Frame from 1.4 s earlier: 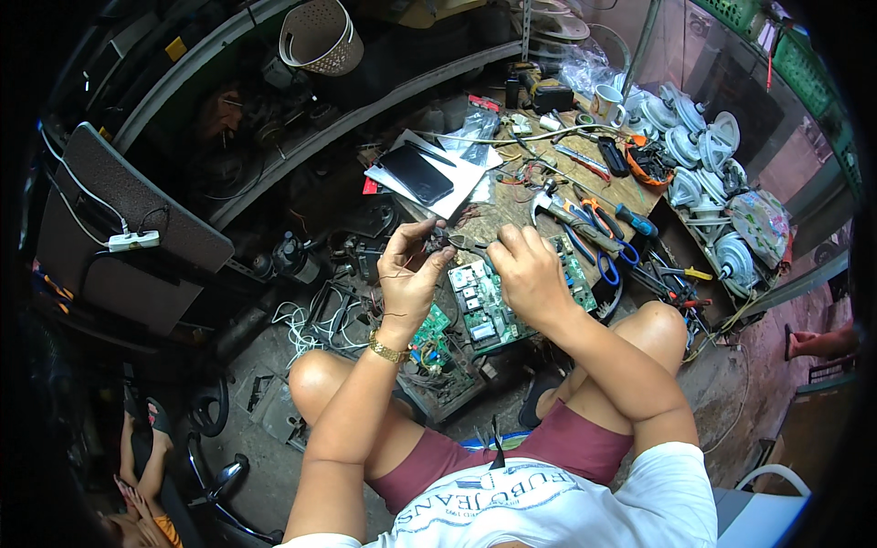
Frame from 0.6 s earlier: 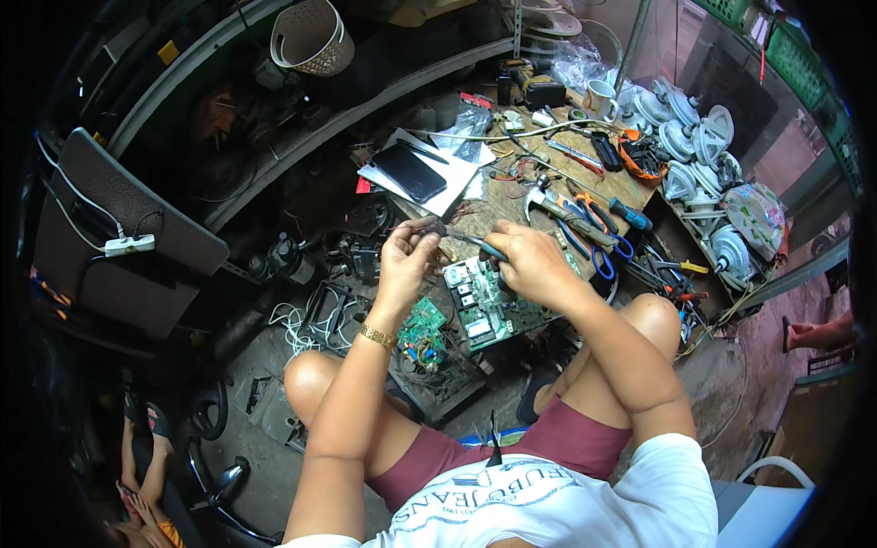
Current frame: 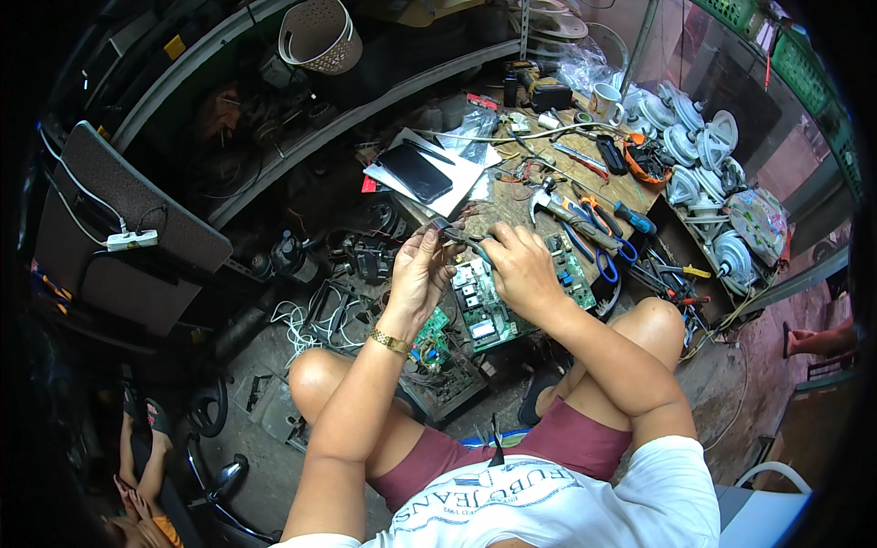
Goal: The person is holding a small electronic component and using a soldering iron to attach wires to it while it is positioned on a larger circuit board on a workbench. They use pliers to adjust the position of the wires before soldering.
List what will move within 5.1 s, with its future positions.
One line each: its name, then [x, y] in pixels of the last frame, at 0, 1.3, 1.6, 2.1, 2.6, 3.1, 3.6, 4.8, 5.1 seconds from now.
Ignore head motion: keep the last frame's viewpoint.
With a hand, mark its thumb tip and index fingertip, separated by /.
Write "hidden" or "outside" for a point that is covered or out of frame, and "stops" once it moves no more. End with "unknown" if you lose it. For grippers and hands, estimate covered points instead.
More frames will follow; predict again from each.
small dark coil component with copper wire: [438, 225] [442, 232] [444, 236] [446, 242] [445, 244] [449, 247] [461, 269] [442, 232] [439, 229]
teal-handled pliers: [478, 249] [488, 251] [506, 236] [495, 247] [493, 247] [494, 250] [493, 263] [482, 246] [484, 247]
left hand: [430, 229]/[444, 223] [436, 237]/[439, 216] [446, 243]/[439, 219] [453, 256]/[449, 226] [448, 260]/[448, 229] [451, 260]/[451, 230] [464, 272]/[467, 253] [429, 236]/[442, 230] [442, 236]/[433, 214]
right hand: [497, 261]/[487, 248] [514, 261]/[498, 248] [521, 251]/[513, 237] [517, 258]/[504, 242] [516, 258]/[502, 243] [516, 257]/[503, 248] [513, 273]/[511, 271] [508, 258]/[496, 249] [511, 259]/[497, 248]

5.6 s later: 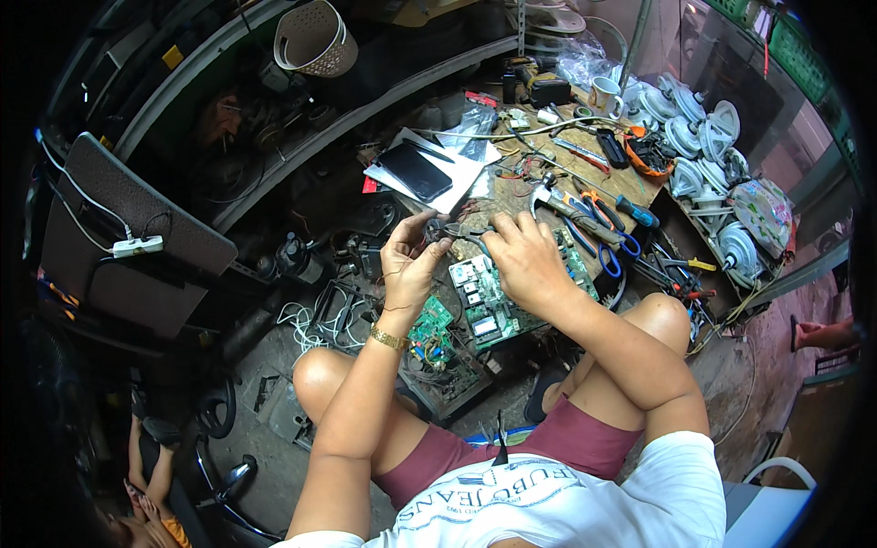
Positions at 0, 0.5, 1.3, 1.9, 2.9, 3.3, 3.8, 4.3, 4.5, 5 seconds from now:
small dark coil component with copper wire: [436, 230] [444, 235] [425, 224] [430, 226] [430, 231] [424, 237] [411, 234] stops
teal-handled pliers: [481, 242] [476, 245] [483, 243] [473, 250] [479, 243] [471, 250] [462, 256] [458, 257] [457, 258] [449, 256]
left hand: [448, 240]/[436, 212] [469, 264]/[462, 234] [429, 236]/[422, 207] [426, 233]/[429, 208] [418, 235]/[433, 215] [413, 239]/[422, 219] [403, 233]/[411, 223] [409, 234]/[417, 219] [406, 235]/[419, 219] [403, 233]/[411, 218]
right hand: [503, 255]/[493, 241] [498, 255]/[486, 241] [500, 255]/[484, 235] [491, 262]/[476, 241] [501, 252]/[488, 237] [489, 266]/[479, 244] [483, 271]/[475, 251] [479, 272]/[476, 261] [480, 270]/[477, 260] [473, 274]/[468, 264]

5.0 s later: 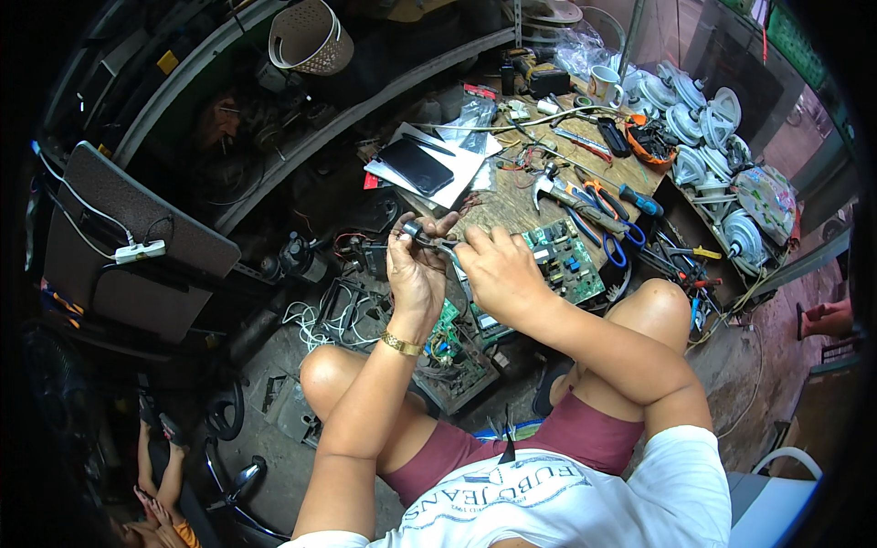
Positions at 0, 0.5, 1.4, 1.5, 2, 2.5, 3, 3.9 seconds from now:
small dark coil component with copper wire: [412, 229] [409, 228] [379, 241] [397, 239] [420, 234] [423, 233] [425, 229] [442, 257]
teal-handled pliers: [452, 249] [454, 254] [515, 230] [478, 258] [463, 257] [474, 260] [469, 240] [488, 265]
left hand: [404, 228]/[412, 212] [400, 228]/[409, 210] [356, 237]/[392, 225] [378, 239]/[417, 226] [400, 235]/[439, 225] [411, 237]/[446, 220] [423, 220]/[438, 218] [467, 274]/[450, 238]
right hand: [476, 267]/[471, 257] [467, 265]/[463, 254] [509, 246]/[515, 228] [491, 272]/[486, 251] [482, 271]/[475, 256] [479, 272]/[477, 263] [461, 246]/[464, 228] [491, 266]/[482, 267]

